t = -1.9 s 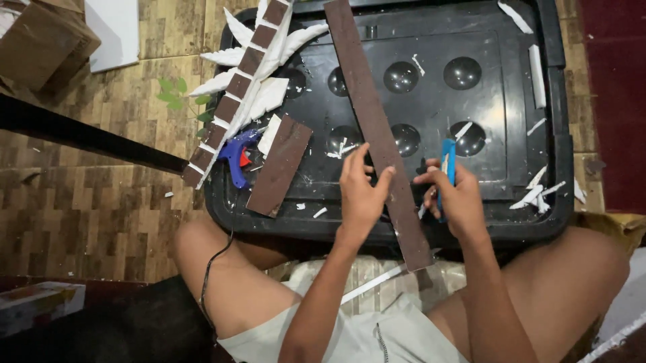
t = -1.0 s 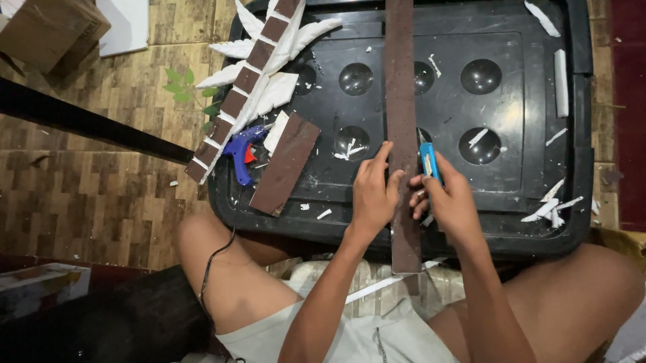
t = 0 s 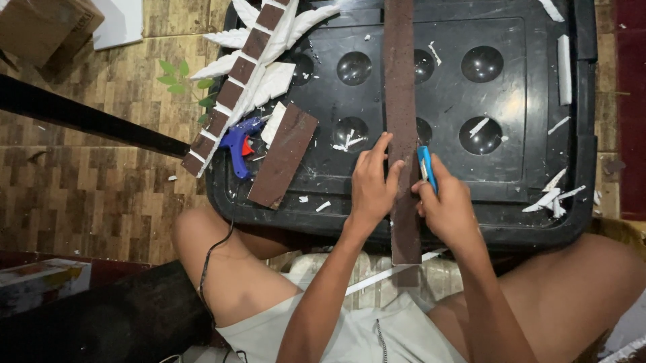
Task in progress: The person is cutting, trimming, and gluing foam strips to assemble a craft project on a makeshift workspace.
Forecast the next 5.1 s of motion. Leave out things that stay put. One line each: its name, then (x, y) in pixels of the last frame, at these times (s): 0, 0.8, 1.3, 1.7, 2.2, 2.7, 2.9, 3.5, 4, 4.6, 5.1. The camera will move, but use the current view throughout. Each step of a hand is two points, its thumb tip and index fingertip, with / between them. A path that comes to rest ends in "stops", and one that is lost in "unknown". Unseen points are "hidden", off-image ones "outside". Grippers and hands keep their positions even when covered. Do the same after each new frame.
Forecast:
blue utility knife: (427, 171) (426, 184) (426, 193) (422, 198) (436, 201) (423, 166) (418, 165) (412, 167) (407, 178) (402, 190) (403, 200)
right hand: (424, 184)/(432, 158) (427, 199)/(435, 171) (426, 206)/(435, 177) (419, 211)/(432, 179) (436, 212)/(446, 179) (431, 170)/(434, 145) (431, 170)/(433, 145) (430, 170)/(432, 147) (429, 189)/(430, 160) (427, 203)/(429, 170) (429, 216)/(430, 182)

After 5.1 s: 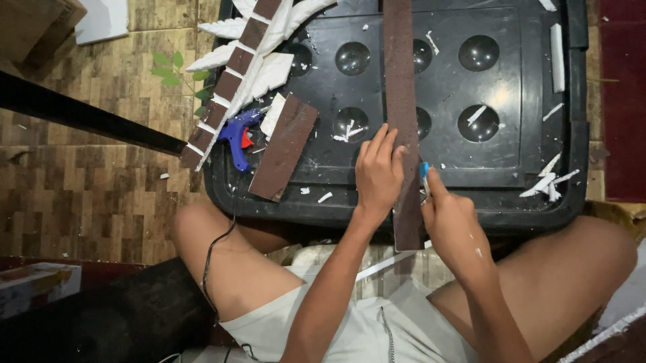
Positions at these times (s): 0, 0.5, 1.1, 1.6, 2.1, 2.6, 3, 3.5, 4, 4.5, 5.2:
long brown foam strip: (401, 113) (402, 114) (416, 114) (437, 118) (434, 118) (437, 129) (441, 127) (437, 122) (438, 131) (442, 139) (449, 138)
blue utility knife: (425, 177) (434, 193) (485, 167) (498, 163) (498, 163) (498, 163) (488, 164) (486, 198) (455, 209) (463, 214) (475, 210)
left hand: (402, 146)/(395, 130) (401, 146)/(394, 130) (426, 184)/(405, 141) (434, 187)/(416, 140) (433, 191)/(415, 146) (434, 197)/(419, 149) (434, 194)/(419, 147) (425, 176)/(417, 140) (418, 167)/(414, 159) (414, 164)/(410, 194) (419, 164)/(419, 194)
right hand: (431, 204)/(430, 171) (434, 215)/(433, 182) (454, 166)/(465, 146) (445, 161)/(438, 150) (443, 164)/(431, 164) (526, 153)/(557, 130) (457, 164)/(480, 148) (460, 197)/(462, 181) (452, 179)/(446, 205) (451, 181)/(445, 204) (459, 177)/(452, 202)

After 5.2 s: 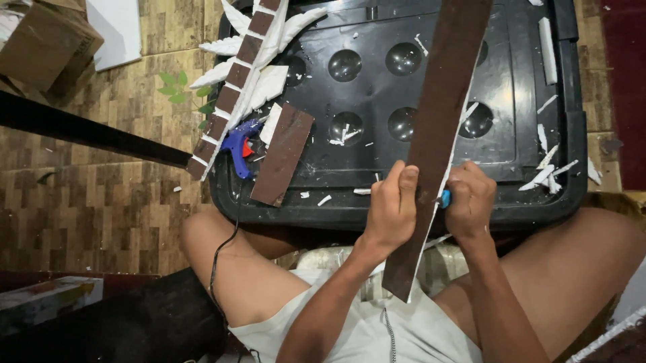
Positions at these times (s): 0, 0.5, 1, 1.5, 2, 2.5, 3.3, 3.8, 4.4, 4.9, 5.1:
long brown foam strip: (436, 134) (442, 133) (448, 131) (444, 134) (446, 133) (450, 132) (449, 135) (448, 138) (435, 144) stops
blue utility knife: (444, 199) (448, 195) (459, 192) (460, 200) (463, 203) (466, 200) (473, 197) (474, 197) (465, 204) (467, 201) (469, 198)
left hand: (407, 160)/(411, 191) (414, 167)/(413, 195) (419, 173)/(419, 197) (412, 168)/(419, 196) (413, 170)/(422, 195) (421, 175)/(422, 198) (419, 177)/(424, 200) (423, 182)/(432, 193) (415, 164)/(422, 197) stops
right hand: (452, 173)/(449, 199) (457, 175)/(453, 201) (465, 168)/(459, 195) (464, 174)/(456, 200) (464, 172)/(457, 199) (465, 170)/(457, 194) (468, 169)/(453, 188) (467, 169)/(453, 188) (455, 176)/(460, 201) stops

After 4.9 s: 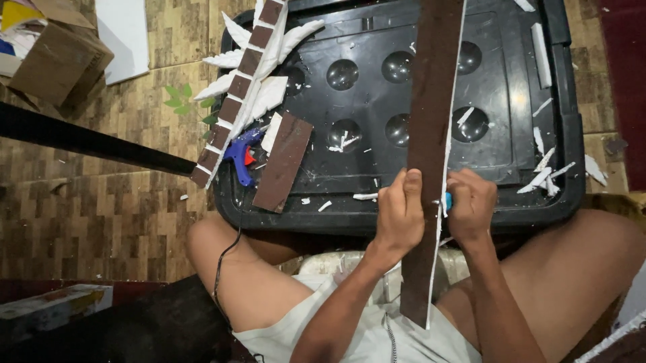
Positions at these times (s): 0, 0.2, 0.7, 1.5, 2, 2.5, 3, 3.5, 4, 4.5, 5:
long brown foam strip: (429, 149) (428, 151) (427, 149) (433, 156) (438, 159) (444, 149) (409, 156) (427, 151) (439, 154) stops
blue utility knife: (447, 201) (450, 199) (448, 194) (474, 184) (484, 167) (493, 169) (445, 186) (443, 186) (454, 189) (454, 187) (453, 183)
left hand: (412, 172)/(418, 201) (410, 172)/(418, 202) (410, 173)/(414, 204) (414, 172)/(420, 205) (411, 169)/(426, 202) (426, 177)/(430, 180) (397, 158)/(412, 175) (415, 165)/(429, 163) (425, 170)/(440, 164) (427, 175)/(441, 168) (428, 175)/(439, 169)
right hand: (450, 180)/(457, 206) (452, 176)/(458, 204) (453, 177)/(446, 198) (441, 185)/(444, 186) (458, 156)/(460, 165) (465, 156)/(460, 162) (456, 186)/(439, 190) (459, 167)/(439, 185) (471, 169)/(450, 189) (475, 166)/(450, 184) (471, 162)/(449, 181)

